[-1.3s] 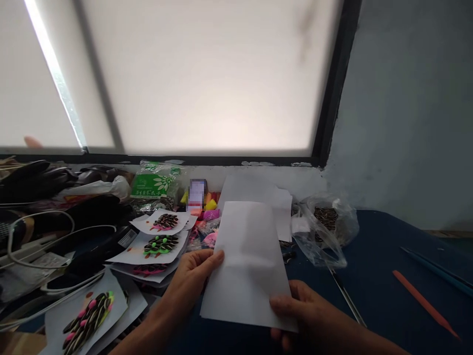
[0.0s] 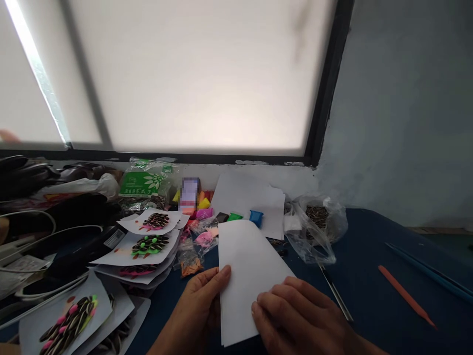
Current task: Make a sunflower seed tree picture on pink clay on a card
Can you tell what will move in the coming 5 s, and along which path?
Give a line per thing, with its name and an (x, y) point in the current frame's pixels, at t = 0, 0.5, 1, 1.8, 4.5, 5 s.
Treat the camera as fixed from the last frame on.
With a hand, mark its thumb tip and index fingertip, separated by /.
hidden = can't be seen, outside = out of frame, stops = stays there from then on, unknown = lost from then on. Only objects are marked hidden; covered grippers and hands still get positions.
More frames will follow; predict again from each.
folded white paper sheet: (250, 279) (257, 296) (238, 304) (235, 312) (240, 308) (247, 308)
left hand: (235, 264)/(235, 276) (234, 266)/(222, 262) (228, 287)/(222, 277) (226, 290)/(224, 277) unknown

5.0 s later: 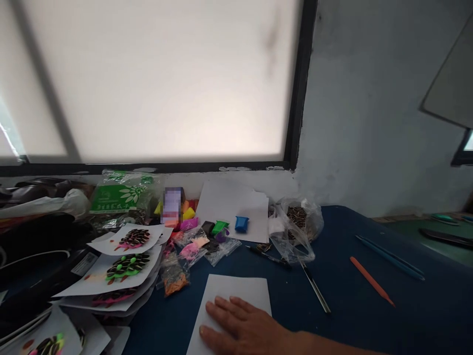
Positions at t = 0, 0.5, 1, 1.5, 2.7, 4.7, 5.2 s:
folded white paper sheet: (233, 318) (234, 318) (237, 319) (228, 317) (229, 285) (220, 306) (226, 305)
right hand: outside/(195, 330) (240, 279)/(241, 277) (241, 284)/(246, 279) (247, 285)/(247, 278) (267, 265)/(256, 260) (248, 305)/(240, 269) outside/(232, 330)

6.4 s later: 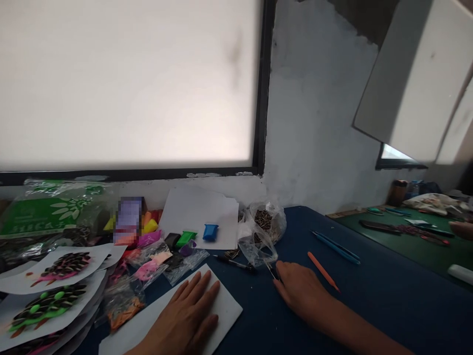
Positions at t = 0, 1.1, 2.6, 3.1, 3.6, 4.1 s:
folded white paper sheet: (177, 318) (174, 328) (170, 330) stops
slim metal utility knife: (275, 277) (259, 317) (258, 313) (254, 320) (254, 324) (250, 328)
left hand: (219, 311)/(221, 281) (216, 309)/(213, 274) (216, 318)/(238, 303) (219, 325)/(239, 311) (224, 330)/(242, 317) (218, 323)/(239, 318)
right hand: (278, 278)/(280, 286) (266, 318)/(268, 324) (262, 312)/(262, 317) (262, 312)/(254, 322) (265, 318)/(256, 327) (260, 322)/(252, 333)

